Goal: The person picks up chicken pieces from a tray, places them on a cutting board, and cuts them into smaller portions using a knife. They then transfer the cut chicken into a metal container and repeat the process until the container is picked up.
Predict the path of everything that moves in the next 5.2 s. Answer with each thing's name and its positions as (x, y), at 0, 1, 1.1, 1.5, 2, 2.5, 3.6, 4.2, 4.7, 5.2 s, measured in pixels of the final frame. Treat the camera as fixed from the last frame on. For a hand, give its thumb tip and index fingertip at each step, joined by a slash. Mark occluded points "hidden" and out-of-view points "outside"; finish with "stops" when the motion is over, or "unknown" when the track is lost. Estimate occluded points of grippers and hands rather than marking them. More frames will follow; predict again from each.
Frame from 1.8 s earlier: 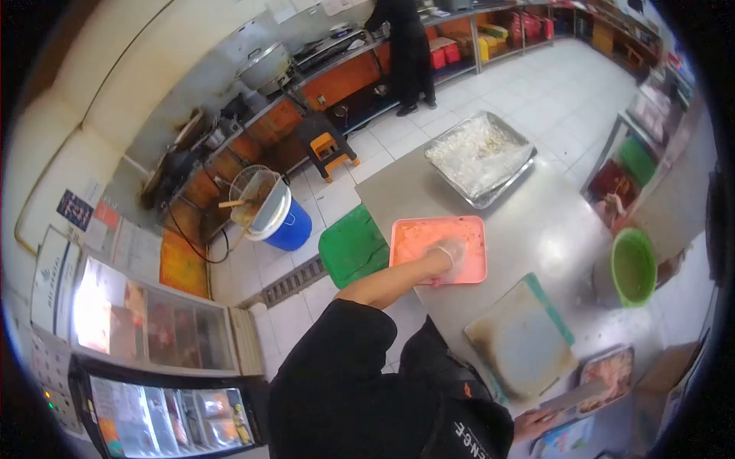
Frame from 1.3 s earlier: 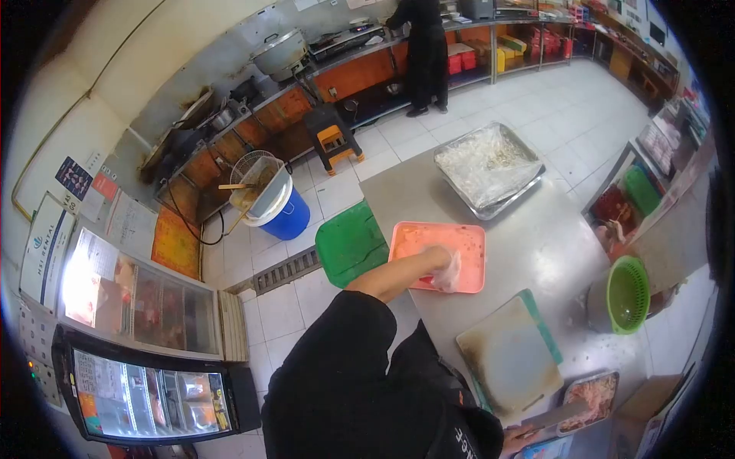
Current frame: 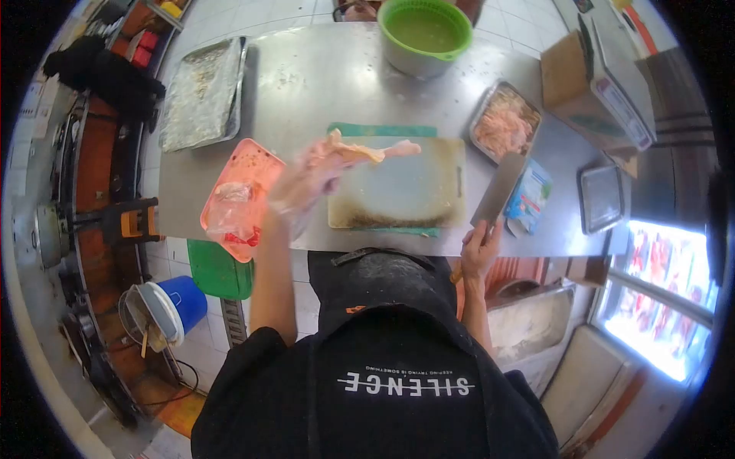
cleaver with wooden handle: (497, 192) (498, 202) (498, 200) (426, 194) (436, 193) (476, 206) (466, 206) (450, 195) (462, 194) (458, 200)
long raw chicken skin piece: (367, 150) (432, 156) (433, 183) (400, 192) (403, 187) (416, 192) (427, 185) (424, 194) (441, 189) (430, 186)
left hand: (339, 155)/(342, 157) (434, 146)/(433, 143) (440, 178)/(434, 177) (406, 185)/(401, 195) (399, 183)/(392, 178) (402, 194)/(390, 192) (428, 185)/(418, 187) (416, 187)/(406, 188) (434, 183)/(424, 176) (432, 180)/(420, 186)
right hand: (481, 222)/(484, 215) (480, 233)/(477, 230) (477, 230)/(474, 228) (433, 227)/(436, 221) (438, 227)/(440, 225) (471, 236)/(471, 234) (462, 239)/(463, 235) (447, 229)/(448, 230) (457, 225)/(458, 227) (454, 232)/(454, 233)

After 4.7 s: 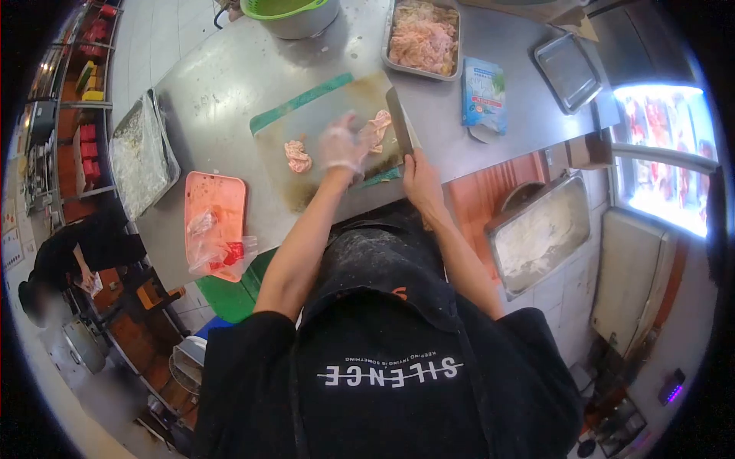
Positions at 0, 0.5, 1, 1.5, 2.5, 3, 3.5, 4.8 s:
cleaver with wooden handle: (400, 123) (396, 132) (386, 137) (388, 132) (385, 157) (363, 154) (340, 129) (377, 144)
long raw chicken skin piece: (378, 129) (364, 131) (358, 142) (352, 145) (367, 132) (362, 135) (361, 133) (351, 149)
left hand: (366, 126)/(355, 124) (362, 124)/(354, 136) (341, 140)/(333, 155) (308, 150)/(304, 148) (360, 144)/(358, 139) (348, 153)/(347, 144) (347, 151)/(347, 142) (340, 162)/(330, 169)
right hand: (408, 157)/(411, 158) (406, 166)/(409, 166) (401, 169)/(404, 168) (406, 164)/(409, 161) (410, 194)/(412, 188) (388, 192)/(390, 184) (366, 168)/(368, 154) (403, 176)/(407, 171)

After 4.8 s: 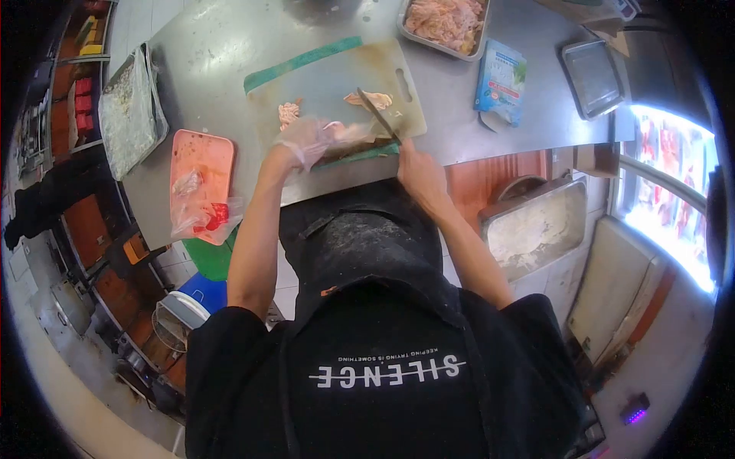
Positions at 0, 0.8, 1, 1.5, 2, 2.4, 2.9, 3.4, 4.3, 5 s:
cleaver with wooden handle: (379, 116) (407, 103) (411, 102) (362, 126) (338, 107) (344, 143) (325, 124) (434, 131) (475, 134) (412, 97)
long raw chicken skin piece: (350, 118) (365, 85) (356, 115) (357, 112) (364, 107) (352, 116) (357, 113) (377, 102) hidden hidden
raw chicken skin piece: (288, 114) (288, 114) (288, 114) (288, 114) (288, 114) (288, 114) (288, 114) (288, 114) (288, 114) (310, 100)
left hand: (336, 131)/(325, 138) (359, 81)/(374, 80) (337, 142)/(342, 155) (333, 142)/(329, 136) (346, 135)/(347, 125) (328, 150)/(323, 145) (336, 147)/(332, 138) (372, 100)/(365, 95) (453, 22)/outside (307, 94)/(321, 100)
right hand: (402, 154)/(407, 149) (418, 141)/(421, 145) (418, 141)/(421, 145) (389, 162)/(394, 159) (366, 147)/(369, 138) (376, 175)/(380, 172) (356, 159)/(358, 151) (437, 167)/(441, 172) (464, 170)/(462, 173) (420, 138)/(423, 142)

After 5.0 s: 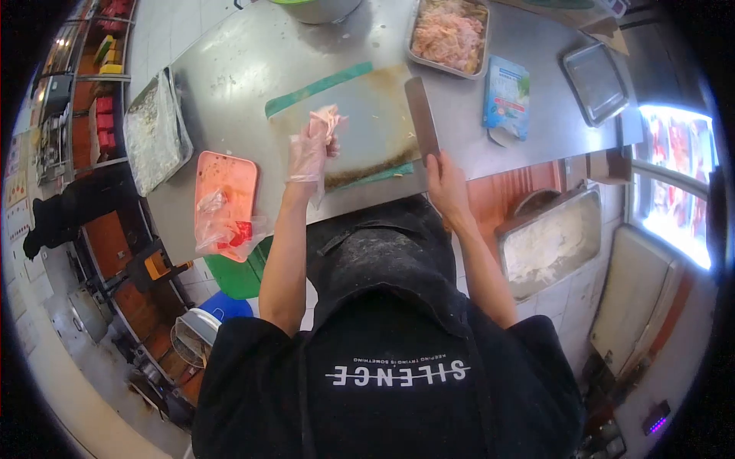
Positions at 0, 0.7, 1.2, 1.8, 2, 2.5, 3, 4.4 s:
cleaver with wooden handle: (421, 118) (379, 133) (392, 121) (396, 123) (387, 143) (365, 119) (394, 147) (422, 154)
raw chicken skin piece: (327, 124) (351, 145) (375, 128) (375, 137) (379, 125) (379, 125) (367, 135) (383, 117)
left hand: (324, 119)/(338, 124) (327, 156)/(321, 164) (372, 145)/(370, 142) (358, 170)/(359, 167) (377, 149)/(377, 139) (381, 146)/(381, 136) (365, 159)/(360, 153) (387, 127)/(381, 122)
right hand: (430, 157)/(434, 161) (400, 169)/(406, 167) (411, 157)/(416, 156) (415, 156)/(420, 155) (415, 174)/(420, 170) (394, 153)/(394, 141) (414, 183)/(421, 180) (432, 191)/(438, 197)

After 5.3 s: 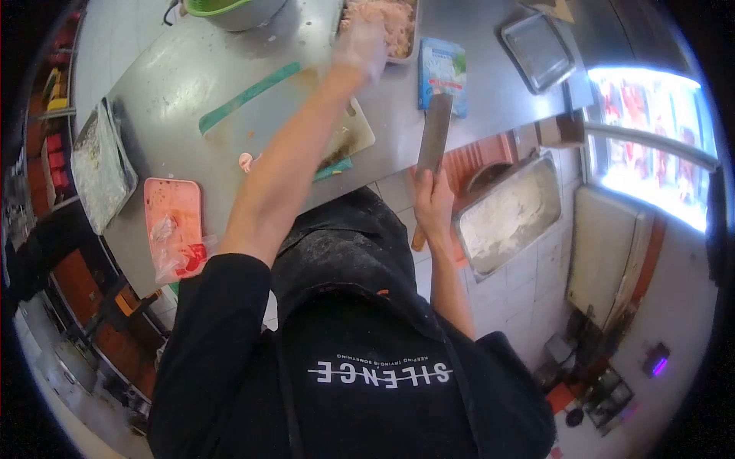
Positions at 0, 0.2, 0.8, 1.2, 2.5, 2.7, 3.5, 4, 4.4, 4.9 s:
cleaver with wooden handle: (434, 134) (421, 133) (347, 118) (343, 129) (304, 144) (314, 133) (281, 126) (297, 167) (282, 157) (279, 155)
small curled chicken skin piece: (247, 162) (247, 162) (268, 157) (291, 152) (295, 138) (291, 153) (299, 135) (287, 146) stops
left hand: (380, 43)/(376, 28) (329, 145)/(320, 125) (265, 157)/(254, 167) (287, 164)/(283, 162) (295, 150)/(297, 167) (272, 168)/(267, 177) (298, 153)/(295, 149) (285, 174)/(278, 169) stops
right hand: (427, 174)/(426, 176) (418, 173)/(419, 176) (361, 159)/(367, 163) (356, 167)/(362, 170) (329, 173)/(336, 171) (337, 164)/(345, 163) (313, 158)/(314, 150) (329, 194)/(333, 189) (319, 183)/(318, 174) (316, 181)/(313, 169)

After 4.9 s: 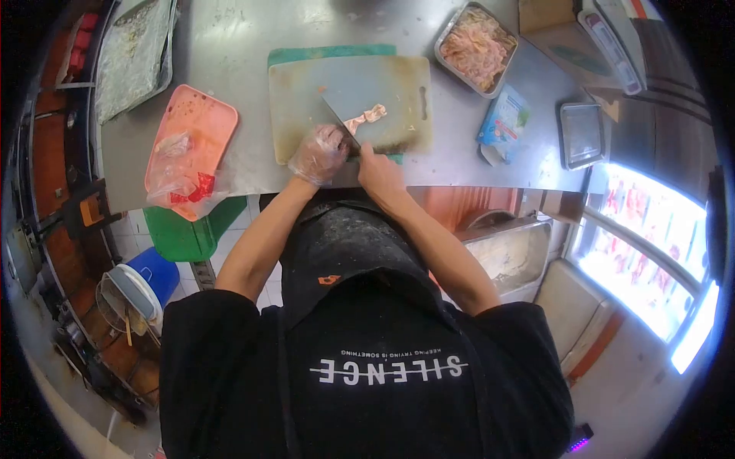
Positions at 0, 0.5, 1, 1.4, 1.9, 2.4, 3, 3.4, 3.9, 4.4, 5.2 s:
cleaver with wooden handle: (341, 123) (377, 149) (424, 129) (455, 145) (474, 171) (460, 152) (418, 102) (446, 108) (403, 92) (419, 95) (427, 112)
clear plastic bag with red print: (186, 178) (186, 178) (186, 178) (186, 178) (186, 178) (186, 178) (192, 180) (192, 179) (168, 153) (156, 178) (144, 134)
small curled chicken skin piece: (364, 117) (348, 129) (367, 119) (375, 105) outside hidden hidden hidden hidden hidden hidden
left hand: (344, 146)/(343, 134) (317, 137)/(311, 131) (350, 138)/(332, 141) (383, 115)/(378, 111) (565, 6)/outside (264, 146)/(252, 142) (181, 170)/(182, 169) (182, 145)/(181, 143) (169, 163)/(173, 154) (150, 175)/(160, 164) (134, 162)/(131, 163)
right hand: (367, 163)/(368, 151) (393, 185)/(398, 183) (419, 166)/(421, 172) (445, 177)/(444, 183) (458, 201)/(456, 202) (444, 183)/(444, 184) (410, 142)/(412, 141) (435, 142)/(435, 142) (404, 132)/(407, 132) (417, 135)/(419, 136) (421, 147)/(423, 146)

